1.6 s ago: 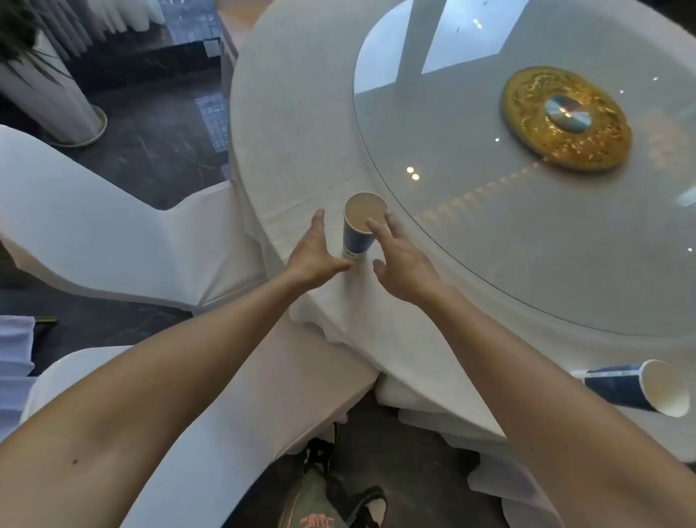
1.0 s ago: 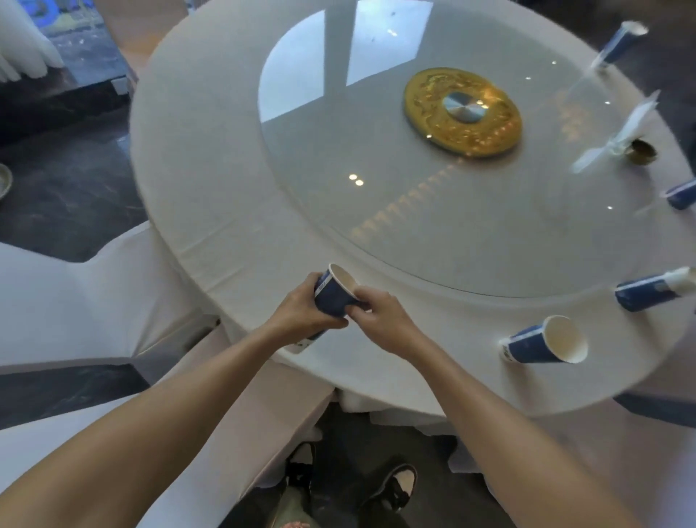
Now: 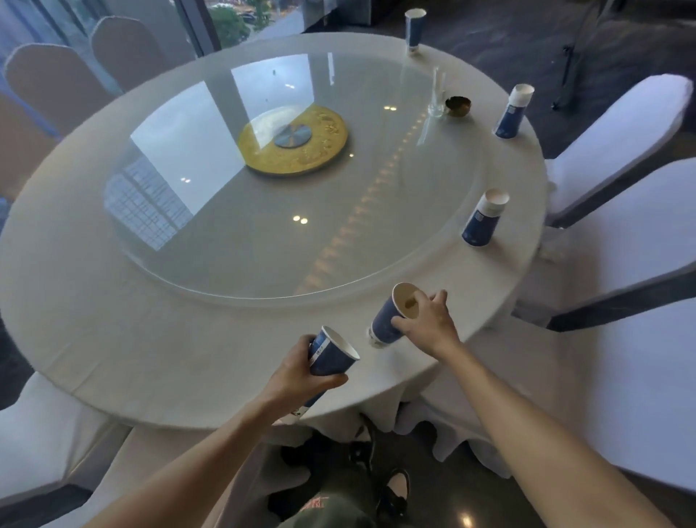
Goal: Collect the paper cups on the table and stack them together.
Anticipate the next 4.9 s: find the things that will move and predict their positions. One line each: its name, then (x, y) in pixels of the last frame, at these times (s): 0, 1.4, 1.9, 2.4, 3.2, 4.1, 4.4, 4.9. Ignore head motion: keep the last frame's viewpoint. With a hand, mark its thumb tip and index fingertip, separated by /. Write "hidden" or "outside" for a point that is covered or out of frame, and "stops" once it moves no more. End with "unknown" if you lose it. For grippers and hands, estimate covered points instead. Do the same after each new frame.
blue paper cup: (326, 365) (526, 393) (496, 398) (523, 375) (482, 325) (540, 349) (619, 390) outside
blue paper cup: (394, 316) (523, 386) (496, 393) (524, 369) (485, 317) (549, 337) (618, 376) outside
blue paper cup: (485, 218) (485, 218) (485, 218) (485, 218) (485, 218) (563, 284) (630, 332) outside
crumpled white tissue: hidden (549, 373) (543, 358) (537, 342) hidden hidden hidden hidden
left hand: (344, 379)/(327, 345) (539, 411)/(510, 381) (510, 411)/(483, 384) (537, 391)/(511, 363) (495, 340)/(477, 312) (564, 369)/(540, 335) (646, 410)/(613, 364) outside
right hand: (393, 322)/(410, 305) (550, 369)/(552, 380) (523, 407)/(511, 397) (548, 342)/(547, 344) (497, 225)/(479, 200) (580, 302)/(585, 291) (647, 363)/(650, 344) outside

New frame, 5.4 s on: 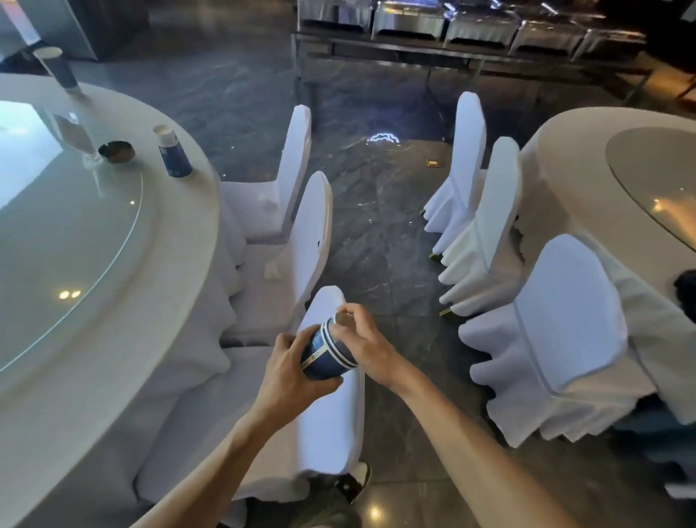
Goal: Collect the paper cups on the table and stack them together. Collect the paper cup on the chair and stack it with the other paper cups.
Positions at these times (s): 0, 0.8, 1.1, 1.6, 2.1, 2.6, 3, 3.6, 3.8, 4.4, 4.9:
blue paper cup: (321, 358) (344, 264) (354, 224) (370, 176) (325, 142) (244, 187) (240, 219) (248, 268) (251, 269) (247, 216) (244, 173)
blue paper cup: (332, 347) (349, 256) (341, 202) (356, 163) (322, 133) (241, 181) (235, 215) (245, 265) (248, 267) (244, 213) (241, 168)
blue paper cup: (340, 336) (377, 231) (406, 223) (386, 222) (322, 169) (246, 210) (247, 239) (258, 283) (260, 286) (253, 235) (247, 193)
crumpled white tissue: (274, 269) (274, 269) (274, 269) (274, 269) (274, 269) (274, 269) (274, 269) (274, 269) (279, 277) (225, 186) (241, 155)
left hand: (340, 381)/(319, 329) (365, 271)/(335, 252) (370, 211)/(333, 209) (385, 172)/(351, 169) (340, 154)/(314, 141) (267, 193)/(236, 189) (260, 213)/(231, 225) (264, 264)/(236, 275) (267, 266)/(240, 278) (263, 214)/(235, 221) (263, 171)/(234, 173)
right hand: (327, 325)/(334, 311) (400, 204)/(401, 204) (412, 207)/(415, 180) (386, 205)/(378, 175) (324, 150)/(313, 124) (261, 169)/(245, 166) (268, 219)/(243, 218) (276, 276)/(256, 280) (283, 273)/(279, 281) (228, 193)/(224, 192) (243, 156)/(234, 160)

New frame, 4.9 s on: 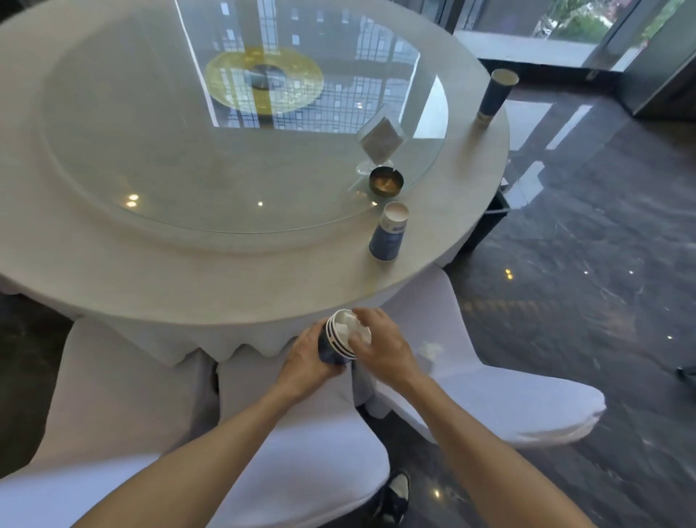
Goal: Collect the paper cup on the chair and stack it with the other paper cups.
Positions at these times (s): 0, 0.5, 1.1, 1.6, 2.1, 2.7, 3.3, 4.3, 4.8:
blue paper cup: (338, 339) (393, 342) (352, 267) (348, 268) (380, 233) (488, 246) (437, 287) (423, 324) (478, 303)
blue paper cup: (347, 332) (399, 332) (354, 257) (350, 258) (378, 220) (484, 234) (436, 276) (425, 319) (483, 296)
blue paper cup: (329, 347) (385, 356) (349, 279) (345, 279) (384, 245) (491, 256) (437, 295) (420, 331) (473, 309)
blue paper cup: (388, 232) (388, 232) (388, 232) (387, 240) (430, 250) (488, 288) (430, 311) (411, 341) (461, 319)
crumpled white tissue: (350, 330) (399, 342) (353, 262) (349, 261) hidden hidden (440, 280) (424, 320) hidden
crumpled white tissue: (431, 354) (431, 354) (431, 354) (431, 354) (431, 354) (431, 354) (431, 354) (429, 354) (507, 272)
left hand: (350, 369)/(336, 324) (410, 368)/(380, 329) (371, 288)/(338, 261) (364, 287)/(334, 262) (402, 247)/(368, 229) (514, 265)/(472, 240) (454, 305)/(428, 278) (436, 345)/(415, 315) (492, 326)/(474, 289)
right hand: (355, 332)/(353, 318) (421, 313)/(407, 294) (404, 230)/(372, 196) (401, 228)/(387, 219) (452, 267)/(451, 243) (496, 315)/(496, 291) (458, 323)/(460, 293) (438, 357)/(432, 356) (508, 272)/(502, 281)

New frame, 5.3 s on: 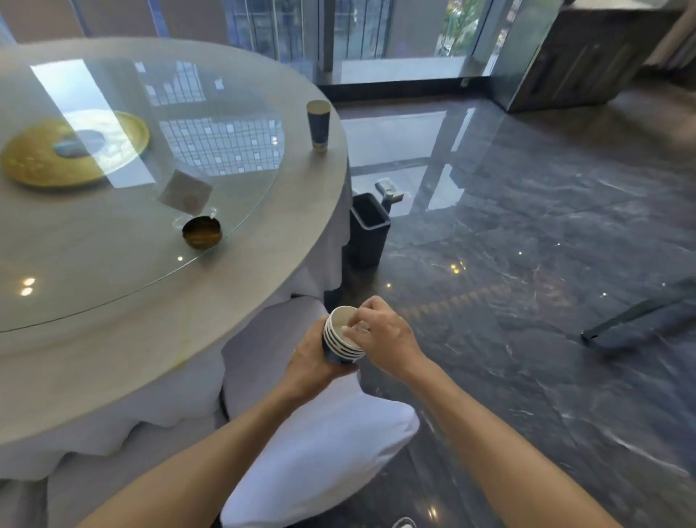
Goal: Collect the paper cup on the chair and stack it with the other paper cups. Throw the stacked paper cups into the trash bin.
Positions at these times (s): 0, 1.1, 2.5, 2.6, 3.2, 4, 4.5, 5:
blue paper cup: (340, 337) (466, 265) (336, 154) (318, 142) (290, 112) (368, 73) (392, 107) (382, 137)
blue paper cup: (346, 329) (467, 258) (333, 147) (314, 135) (286, 105) (364, 66) (391, 103) (381, 136)
blue paper cup: (337, 345) (464, 272) (339, 159) (321, 147) (293, 116) (371, 78) (394, 112) (383, 139)
blue paper cup: (333, 353) (462, 278) (346, 171) (327, 158) (303, 128) (379, 86) (396, 115) (384, 141)
blue paper cup: (319, 124) (319, 124) (319, 124) (319, 124) (319, 122) (385, 112) (399, 121) (385, 146)
crumpled white tissue: (352, 329) (494, 251) (333, 133) (323, 126) hidden hidden hidden (385, 126)
left hand: (358, 368)/(342, 321) (496, 281)/(472, 248) (358, 145)/(325, 135) (341, 137)/(309, 126) (310, 98)/(280, 100) (388, 65)/(361, 56) (399, 89)/(386, 90) (377, 129)/(375, 128)
right hand: (344, 326)/(350, 325) (501, 233)/(483, 261) (349, 114)/(355, 92) (334, 109)/(347, 86) (317, 116)/(322, 102) (383, 101)/(386, 89) (397, 105)/(397, 95) (388, 131)/(384, 131)

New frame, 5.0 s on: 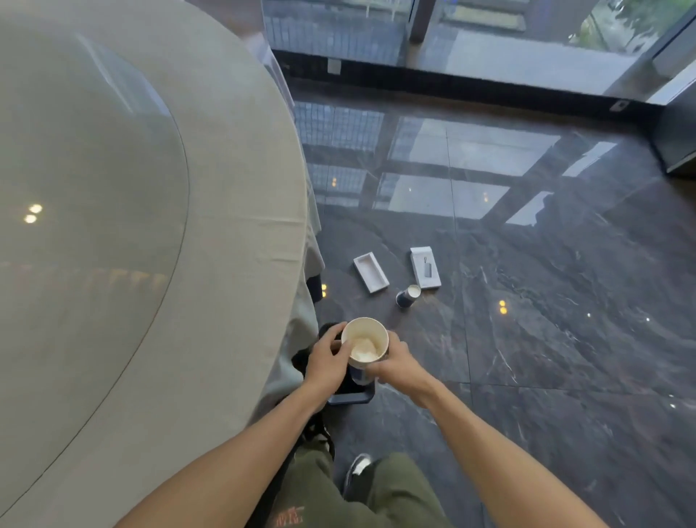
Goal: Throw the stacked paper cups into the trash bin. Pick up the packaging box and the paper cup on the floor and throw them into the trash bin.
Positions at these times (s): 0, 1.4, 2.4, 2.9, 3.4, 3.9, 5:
blue paper cup: (364, 343) (350, 353) hidden hidden hidden hidden hidden
blue paper cup: (361, 370) (350, 353) hidden hidden hidden hidden hidden
white printed packaging box: (425, 267) (425, 267) (425, 267) (425, 267) (425, 267) (425, 270) (397, 260)
white box tray: (371, 272) (371, 272) (371, 272) (371, 272) (371, 272) (372, 272) (384, 262)
left hand: (350, 341)/(353, 327) (342, 378)/(341, 368) (474, 279)/(444, 264) (447, 235)/(429, 238) (423, 236)/(401, 243) (389, 256)/(377, 264) (398, 244)/(399, 256)
right hand: (364, 371)/(369, 339) (362, 375)/(359, 373) (500, 279)/(499, 254) (494, 239)/(496, 228) (466, 234)/(477, 230) (429, 262)/(437, 258) (404, 252)/(410, 253)

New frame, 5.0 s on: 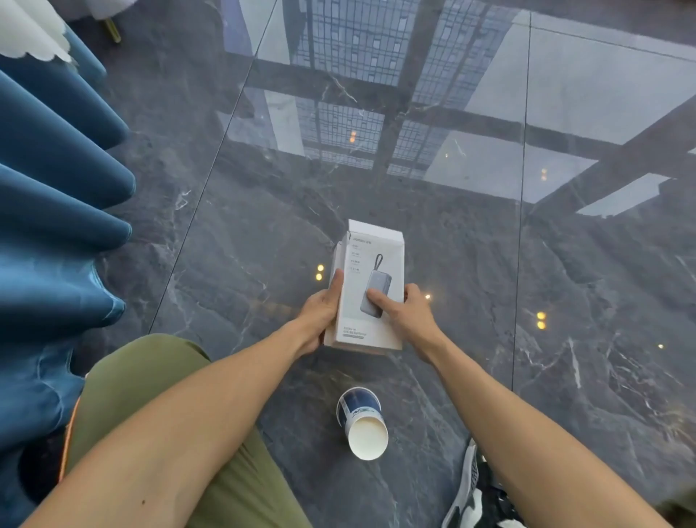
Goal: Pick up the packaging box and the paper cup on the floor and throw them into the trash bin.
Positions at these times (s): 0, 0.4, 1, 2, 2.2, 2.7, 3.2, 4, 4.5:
blue paper cup: (362, 422) (362, 422) (372, 411) hidden hidden hidden hidden hidden hidden
white printed packaging box: (371, 287) (339, 279) (361, 295) outside hidden hidden hidden hidden outside
white box tray: (336, 292) (307, 293) (327, 294) outside hidden hidden hidden hidden hidden
left hand: (351, 271)/(359, 296) (334, 282)/(326, 285) (354, 298)/(334, 297) unknown
right hand: (368, 293)/(389, 293) (370, 342)/(389, 359) (360, 384)/(375, 400) unknown

